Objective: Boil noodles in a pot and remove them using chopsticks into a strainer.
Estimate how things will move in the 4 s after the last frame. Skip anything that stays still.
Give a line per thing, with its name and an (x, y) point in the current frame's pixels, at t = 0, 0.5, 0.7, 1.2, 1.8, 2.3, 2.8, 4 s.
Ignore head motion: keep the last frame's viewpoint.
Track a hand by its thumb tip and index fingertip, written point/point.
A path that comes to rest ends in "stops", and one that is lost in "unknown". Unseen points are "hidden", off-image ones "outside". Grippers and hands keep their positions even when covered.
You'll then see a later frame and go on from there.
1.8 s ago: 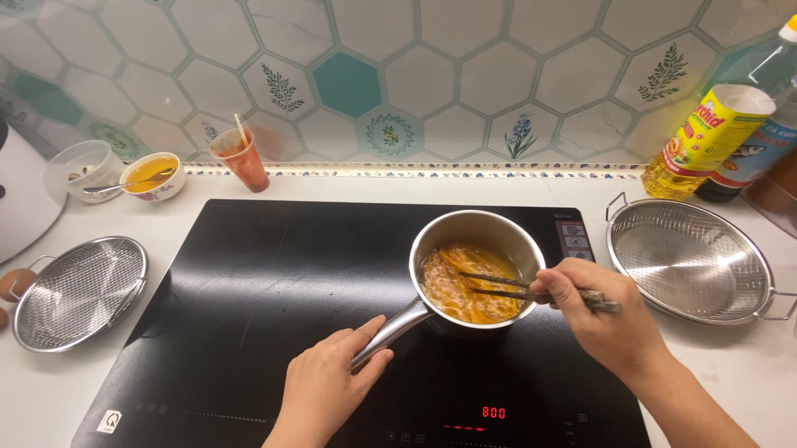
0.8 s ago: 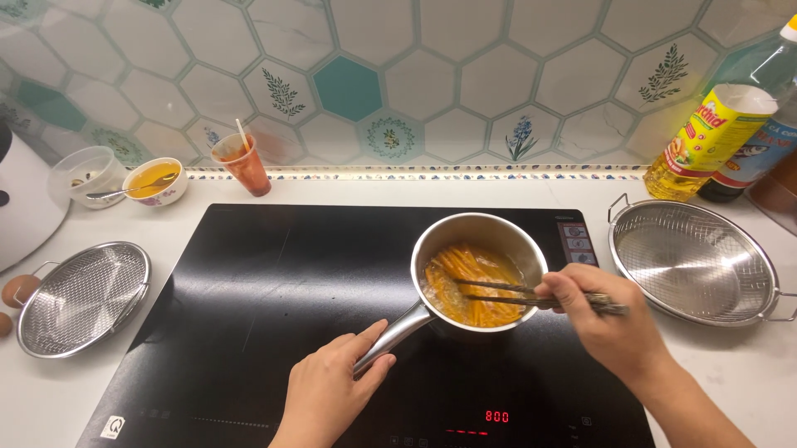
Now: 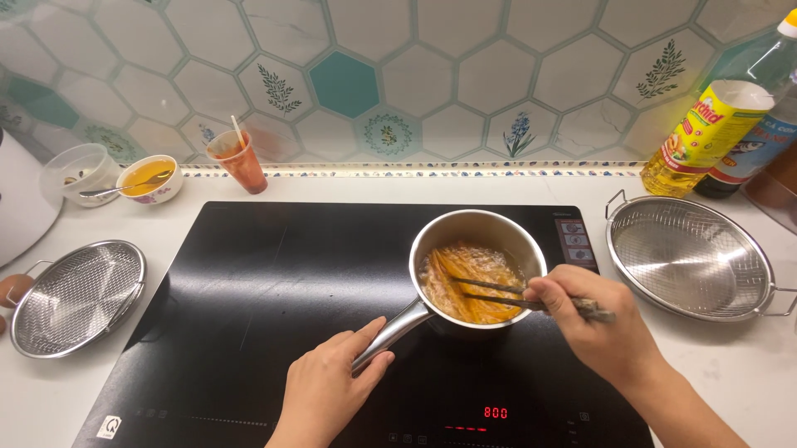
pair of dark chopsticks: (533, 299) (540, 295) (542, 292) (554, 284) (548, 289) (547, 294) (545, 292) (528, 305)
right hand: (539, 286)/(534, 290) (544, 282)/(540, 286) (553, 278)/(545, 286) (563, 269)/(558, 276) (555, 276)/(550, 281) (552, 281)/(546, 289) (566, 269)/(548, 278) (536, 292)/(529, 296)

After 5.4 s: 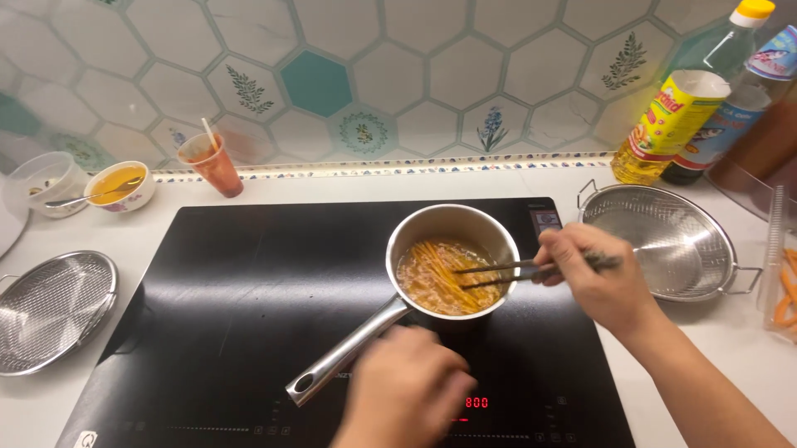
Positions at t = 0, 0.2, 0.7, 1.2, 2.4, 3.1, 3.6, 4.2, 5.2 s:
pair of dark chopsticks: (538, 269) (554, 263) (564, 221) (566, 198) (520, 235) (509, 245) (538, 235) (562, 208) (437, 200)
deep steel mesh strainer: (658, 243) (658, 243) (658, 243) (678, 237) (256, 250) (270, 268) (275, 269) (283, 268) (323, 259)
bunch of orange noodles: hidden hidden hidden hidden hidden (432, 268) (440, 241) (454, 219) (311, 272)
left hand: (463, 384)/(453, 371) (538, 432)/(551, 397) (594, 388)/(594, 339) (646, 272)/(586, 250) (222, 314)/(215, 300) (239, 328)/(235, 317) (242, 323)/(231, 314) (250, 316)/(240, 308) (293, 312)/(277, 293)
right hand: (551, 239)/(540, 255) (592, 213)/(563, 245) (658, 185)/(603, 214) (628, 159)/(590, 190) (537, 215)/(525, 219) (553, 197)/(525, 233) (616, 198)/(569, 228) (663, 169)/(603, 206) (475, 161)/(450, 189)

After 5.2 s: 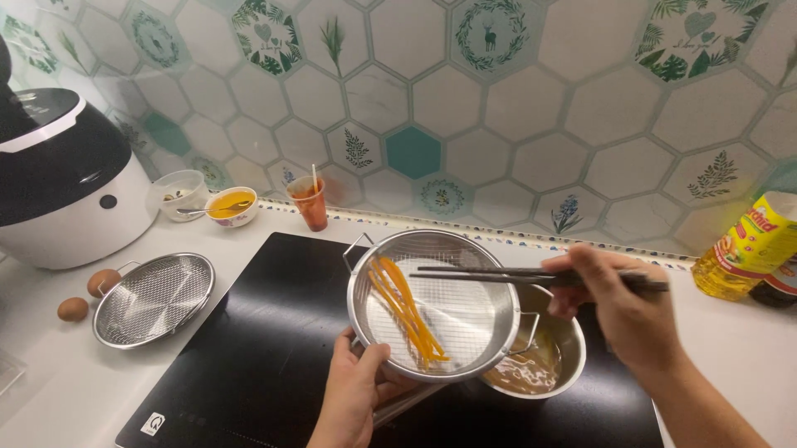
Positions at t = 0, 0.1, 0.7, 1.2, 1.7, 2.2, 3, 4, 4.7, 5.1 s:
pair of dark chopsticks: (542, 276) (609, 261) (573, 330) (592, 333) (634, 311) (660, 312) (527, 269) (566, 332) (633, 317) (652, 316)
deep steel mesh strainer: (433, 305) (425, 299) (380, 299) (380, 302) (385, 302) (394, 302) (435, 303) (390, 290) stops
bunch of orange noodles: (405, 311) (396, 305) (357, 305) (358, 310) (363, 308) (372, 309) hidden hidden hidden hidden
bunch of orange noodles: hidden hidden hidden (502, 332) (525, 302) (546, 304) (416, 293) hidden hidden hidden
bunch of orange noodles: hidden hidden hidden hidden hidden hidden hidden (487, 336) (521, 304) (534, 299)
left hand: (385, 344)/(370, 323) (376, 340)/(361, 321) (333, 338)/(326, 327) (333, 341)/(321, 332) (341, 339)/(329, 329) (349, 337)/(336, 327) (381, 343)/(368, 326) (345, 331)/(334, 317) (344, 334)/(331, 323) (346, 334)/(333, 325)
right hand: (586, 251)/(554, 269) (658, 234)/(614, 253) (593, 317)/(582, 317) (660, 304)/(622, 329) (732, 286)/(679, 310) (753, 286)/(699, 313) (576, 246)/(549, 265) (585, 306)/(570, 327) (725, 294)/(676, 319) (746, 294)/(693, 318)

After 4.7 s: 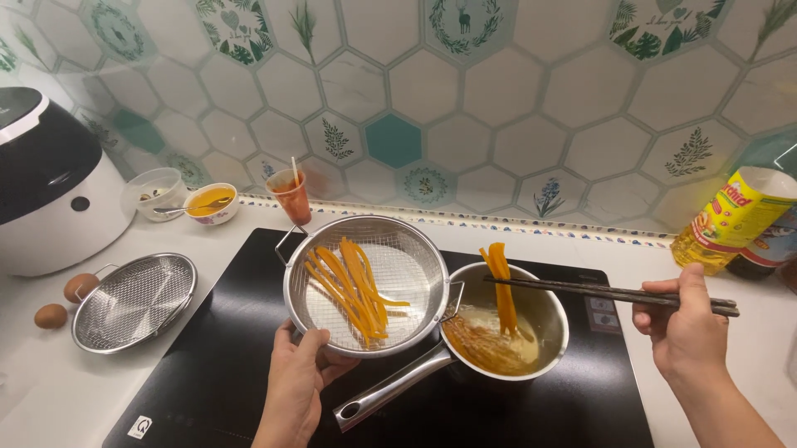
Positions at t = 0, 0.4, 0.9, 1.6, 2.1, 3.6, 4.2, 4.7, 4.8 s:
pair of dark chopsticks: (610, 292) (627, 290) (608, 233) (559, 238) (557, 308) (632, 287) (507, 277) (617, 289) (573, 313)
deep steel mesh strainer: (366, 286) (369, 284) (391, 285) (428, 290) (364, 276) (368, 281) (433, 289) (370, 281) (371, 282)
bunch of orange noodles: (502, 286) (514, 281) (494, 227) (411, 288) hidden hidden hidden hidden hidden
bunch of orange noodles: hidden hidden hidden hidden hidden (516, 273) (399, 286) hidden hidden
left hand: (323, 327)/(310, 316) (325, 327)/(312, 318) (346, 326)/(328, 308) (378, 331)/(360, 315) (321, 326)/(309, 309) (325, 325)/(311, 315) (382, 327)/(368, 309) (330, 326)/(318, 311) (327, 323)/(314, 314)
right hand: (696, 265)/(650, 292) (716, 264)/(667, 290) (767, 225)/(697, 258) (631, 204)/(586, 233) (579, 299)/(568, 293) (734, 270)/(681, 289) (569, 250)/(534, 271) (662, 263)/(634, 276) (608, 298)/(593, 295)

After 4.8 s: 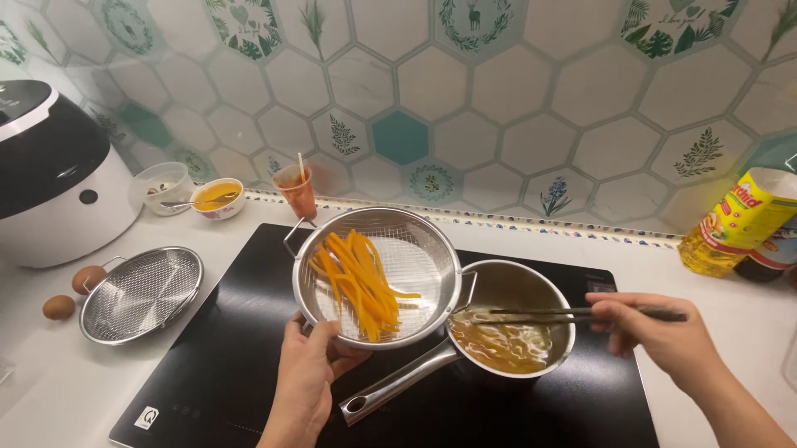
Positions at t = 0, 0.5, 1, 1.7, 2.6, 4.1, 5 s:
pair of dark chopsticks: (579, 315) (541, 325) (590, 312) (629, 298) (553, 257) (542, 330) (622, 298)
deep steel mesh strainer: (377, 279) (383, 282) (378, 280) (382, 283) (447, 289) (406, 286) (376, 281)
bunch of orange noodles: hidden hidden (491, 311) (516, 283) (429, 270) hidden hidden
bunch of orange noodles: hidden hidden hidden hidden hidden (487, 350) (503, 285)
left hand: (333, 319)/(321, 310) (338, 322)/(328, 310) (333, 318)/(323, 311) (337, 319)/(326, 308) (390, 325)/(376, 311) (355, 328)/(348, 315) (330, 327)/(322, 313)
right hand: (615, 300)/(600, 297) (550, 302)/(541, 320) (665, 284)/(624, 310) (712, 272)/(662, 295) (598, 226)/(568, 243) (544, 317)/(537, 321) (712, 273)/(669, 297)

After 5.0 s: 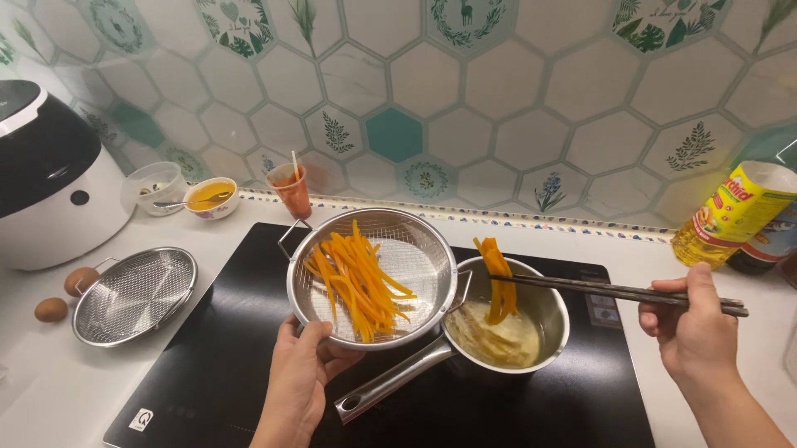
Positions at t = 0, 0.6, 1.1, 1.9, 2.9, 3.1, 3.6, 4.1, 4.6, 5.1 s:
pair of dark chopsticks: (618, 291) (644, 269) (521, 253) (583, 290) (561, 312) (591, 306) (627, 240) (551, 227) (636, 257) (542, 323)
deep steel mesh strainer: (371, 277) (380, 279) (431, 286) (371, 275) (375, 280) (366, 278) (385, 279) (434, 289) (377, 272) (388, 268)
bunch of orange noodles: (499, 280) (515, 247) (397, 272) hidden hidden hidden hidden hidden hidden hidden
bunch of orange noodles: hidden hidden hidden hidden (478, 328) (479, 305) (507, 234) (419, 254) hidden hidden
left hand: (326, 324)/(318, 310) (333, 317)/(322, 307) (377, 322)/(362, 300) (324, 317)/(317, 309) (327, 321)/(320, 312) (320, 323)/(313, 310) (340, 317)/(325, 305) (375, 324)/(365, 310) (326, 313)/(321, 302) (333, 306)/(333, 297)
right hand: (706, 265)/(664, 289) (750, 247)/(692, 273) (597, 211)/(561, 242) (627, 274)/(606, 278) (616, 274)/(587, 303) (661, 271)/(625, 298) (766, 233)/(720, 254) (609, 193)/(577, 221) (687, 223)/(649, 248) (547, 323)/(539, 322)

